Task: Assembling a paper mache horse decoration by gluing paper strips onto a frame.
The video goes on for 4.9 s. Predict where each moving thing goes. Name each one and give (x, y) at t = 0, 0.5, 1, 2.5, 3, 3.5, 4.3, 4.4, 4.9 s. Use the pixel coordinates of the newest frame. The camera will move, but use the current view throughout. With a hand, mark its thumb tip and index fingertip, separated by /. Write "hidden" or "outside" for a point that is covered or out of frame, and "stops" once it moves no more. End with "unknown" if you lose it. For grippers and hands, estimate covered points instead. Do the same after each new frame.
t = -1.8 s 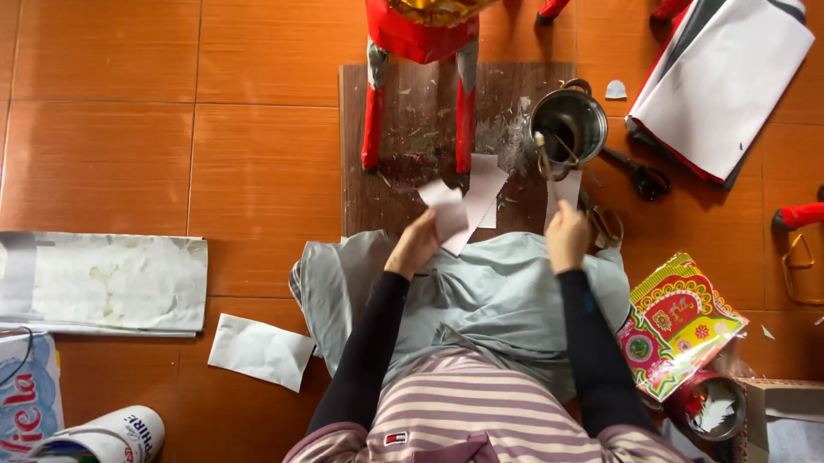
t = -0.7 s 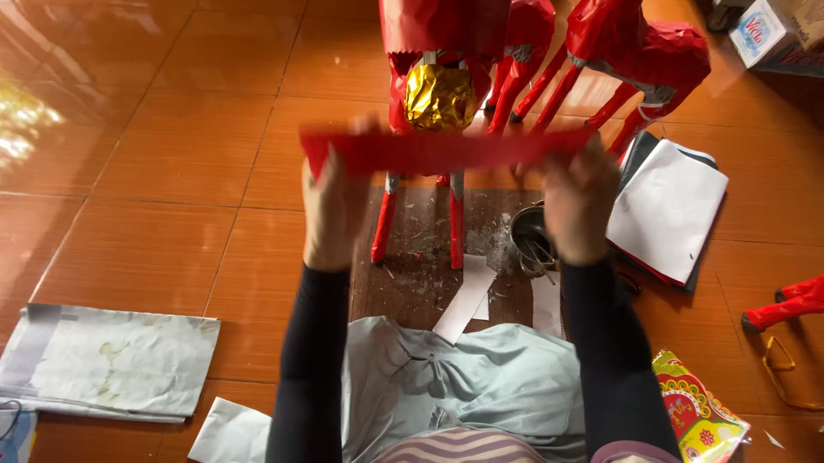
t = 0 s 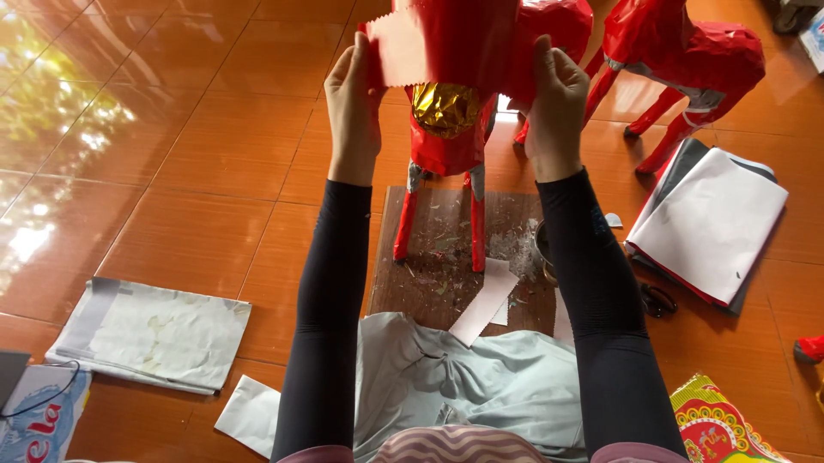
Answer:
red and white serrated paper strip: (451, 49) (434, 60) (433, 62) (458, 62) stops
red and white serrated paper strip: (483, 306) (483, 306) (483, 306) (483, 306) (483, 306) (500, 290) (469, 293) (465, 298) (437, 312)
wooden glue brush: (560, 268) (560, 268) (560, 268) (560, 268) (560, 268) (557, 255) (539, 306) (506, 329) (448, 309)
left hand: (359, 41)/(378, 42) (366, 48)/(380, 48) (368, 50)/(386, 57) (357, 120)/(388, 101) (464, 345)/(455, 339) (471, 357)/(466, 353) (447, 363)/(448, 356) (449, 368)/(450, 361) (452, 379)/(456, 373)
right hand: (547, 42)/(521, 59) (489, 67)/(496, 30) (483, 78)/(497, 38) (476, 159)/(486, 134) (502, 381)/(489, 380) (557, 302)/(561, 289) (561, 374)/(550, 369) (536, 386)/(527, 385) (477, 342)/(472, 333)

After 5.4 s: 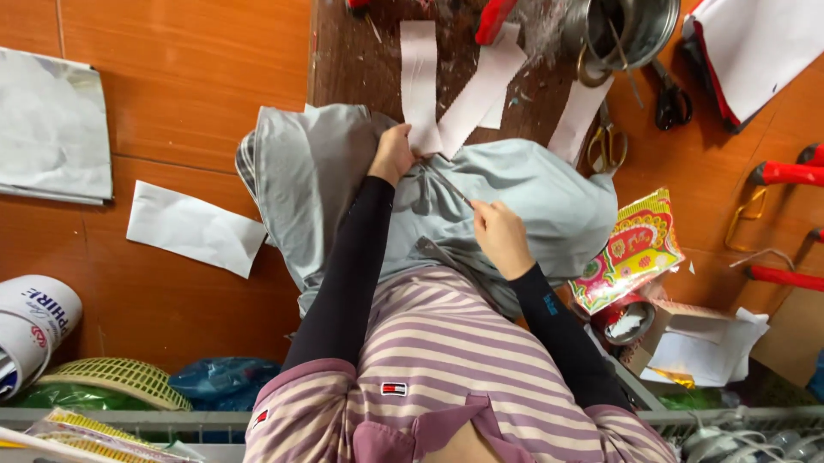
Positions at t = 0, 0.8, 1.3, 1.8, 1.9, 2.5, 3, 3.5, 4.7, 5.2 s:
red and white serrated paper strip: (420, 85) (439, 83) (449, 84) (481, 64) (505, 54) outside hidden hidden hidden hidden
wooden glue brush: (449, 184) (455, 70) (453, 67) (496, 74) (497, 121) (811, 122) stops
left hand: (409, 123)/(423, 122) (413, 119)/(427, 119) (413, 120)/(429, 120) (405, 85)/(424, 82) (405, 60)/(427, 56) (435, 23)/(466, 40) outside unknown
right hand: (482, 210)/(476, 199) (473, 121)/(461, 96) (469, 114)/(458, 90) (495, 133)/(497, 115) (504, 160)/(505, 143) (547, 74)/(554, 48) (719, 58)/(713, 44) unknown

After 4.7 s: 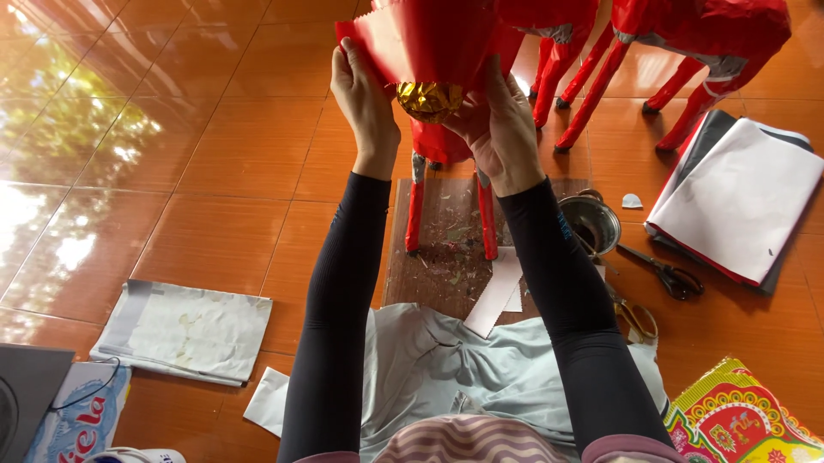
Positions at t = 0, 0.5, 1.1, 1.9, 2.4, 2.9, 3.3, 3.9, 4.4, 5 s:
red and white serrated paper strip: (431, 49) (432, 55) (430, 58) (421, 56) (417, 50) (414, 49) (426, 59) (431, 55) (434, 60) (447, 70)
left hand: (345, 38)/(369, 59) (351, 44)/(376, 58) (362, 39)/(382, 57) (375, 41)/(376, 38) (393, 51)/(390, 38) (354, 30)/(382, 31) (370, 31)/(412, 28) (442, 58)/(386, 11) (407, 50)/(381, 16) (451, 120)/(427, 70)
right hand: (495, 63)/(469, 53) (489, 73)/(466, 64) (470, 74)/(454, 61) (457, 59)/(446, 59) (449, 60)/(435, 49) (481, 62)/(500, 23) (446, 78)/(478, 47) (482, 77)/(478, 45) (461, 88)/(492, 54) (479, 129)/(529, 71)

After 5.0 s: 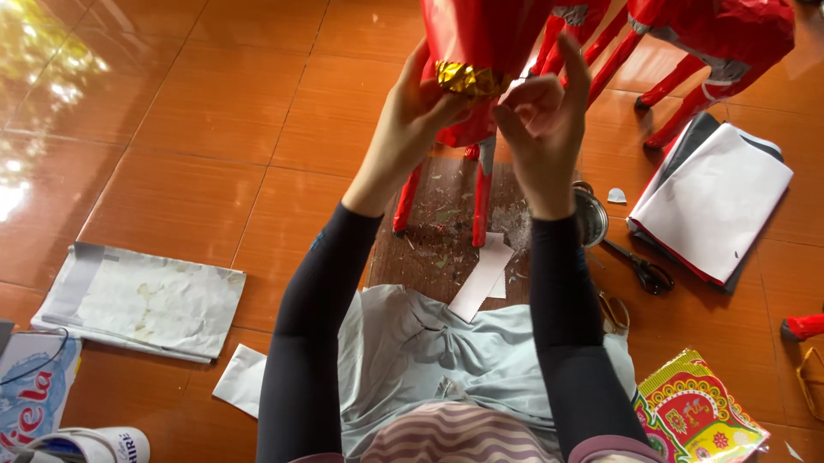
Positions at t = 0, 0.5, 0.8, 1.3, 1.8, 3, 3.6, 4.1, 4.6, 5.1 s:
red paper mache horse with gold muzzle: (474, 64) (474, 64) (474, 64) (474, 64) (474, 64) (474, 64) (474, 64) (474, 64) (513, 57) (460, 92)
left hand: (463, 94)/(438, 31) (475, 80)/(455, 28) (470, 76)/(444, 20) (461, 84)/(421, 24) (469, 129)/(466, 86) (467, 129)/(469, 84) (468, 125)/(461, 87) (453, 227)/(451, 200) (491, 154)/(454, 147) (416, 153)/(408, 148)
right hand: (492, 108)/(559, 48) (497, 94)/(581, 12) (502, 93)/(572, 29) (513, 107)/(511, 84) (486, 95)/(489, 88) (490, 114)/(497, 115) (476, 211)/(471, 217) (556, 297)/(547, 299) (606, 331)/(583, 314) (594, 328)/(576, 316)

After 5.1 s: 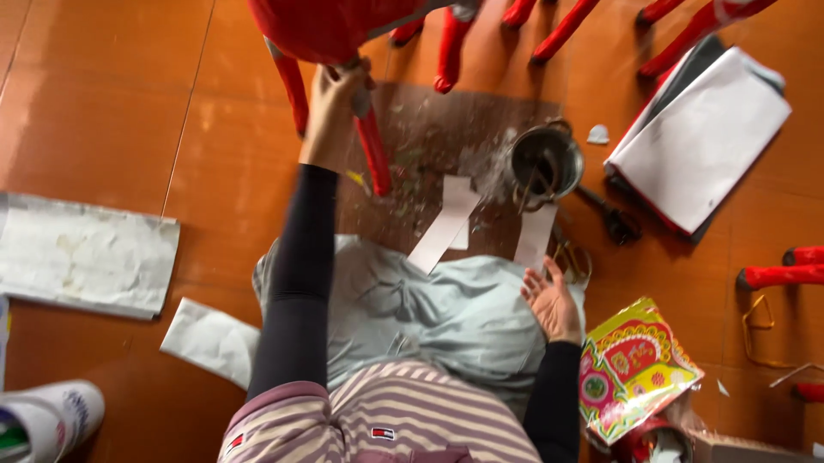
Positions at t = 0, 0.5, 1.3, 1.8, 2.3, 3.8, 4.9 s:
red paper mache horse with gold muzzle: (341, 26) (477, 121) (490, 103) (480, 98) (458, 93) (429, 115) (446, 141)
left hand: (359, 66)/(351, 55) (389, 156)/(397, 136) (380, 196)/(374, 179) (373, 201)/(367, 185) (353, 242)/(350, 230) (361, 207)/(333, 155) (377, 198)/(364, 188)
right hand: (558, 274)/(543, 256) (485, 225)/(521, 197) (501, 223)/(503, 214) (526, 200)/(531, 188) (524, 84)/(526, 67) (509, 210)/(504, 196) (485, 213)/(498, 207)

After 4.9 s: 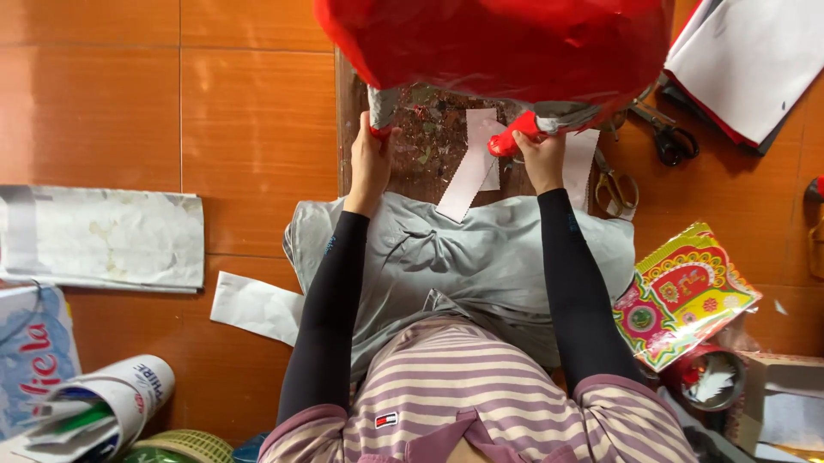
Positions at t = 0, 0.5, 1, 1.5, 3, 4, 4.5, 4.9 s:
red paper mache horse with gold muzzle: (496, 49) (519, 42) (504, 86) stops
red and white serrated paper strip: (467, 177) (467, 177) (468, 188) (474, 193) (452, 176) (450, 174) (445, 186) (457, 206)
wooden glue brush: hidden hidden hidden (597, 184) (469, 171) (490, 219) (589, 197) hidden
left hand: (395, 127)/(380, 116) (396, 132)/(378, 118) (439, 213)/(428, 201) (449, 219)/(444, 221) (452, 208)/(453, 211) (445, 197)/(456, 193) (432, 191)/(451, 184) (438, 203)/(454, 200)
right hand: (516, 128)/(530, 119) (510, 136)/(517, 128) (592, 132)/(602, 125) (599, 211)/(599, 199) (495, 195)/(487, 184) (513, 250)/(510, 234) (590, 251)/(590, 235) (556, 208)/(550, 203)

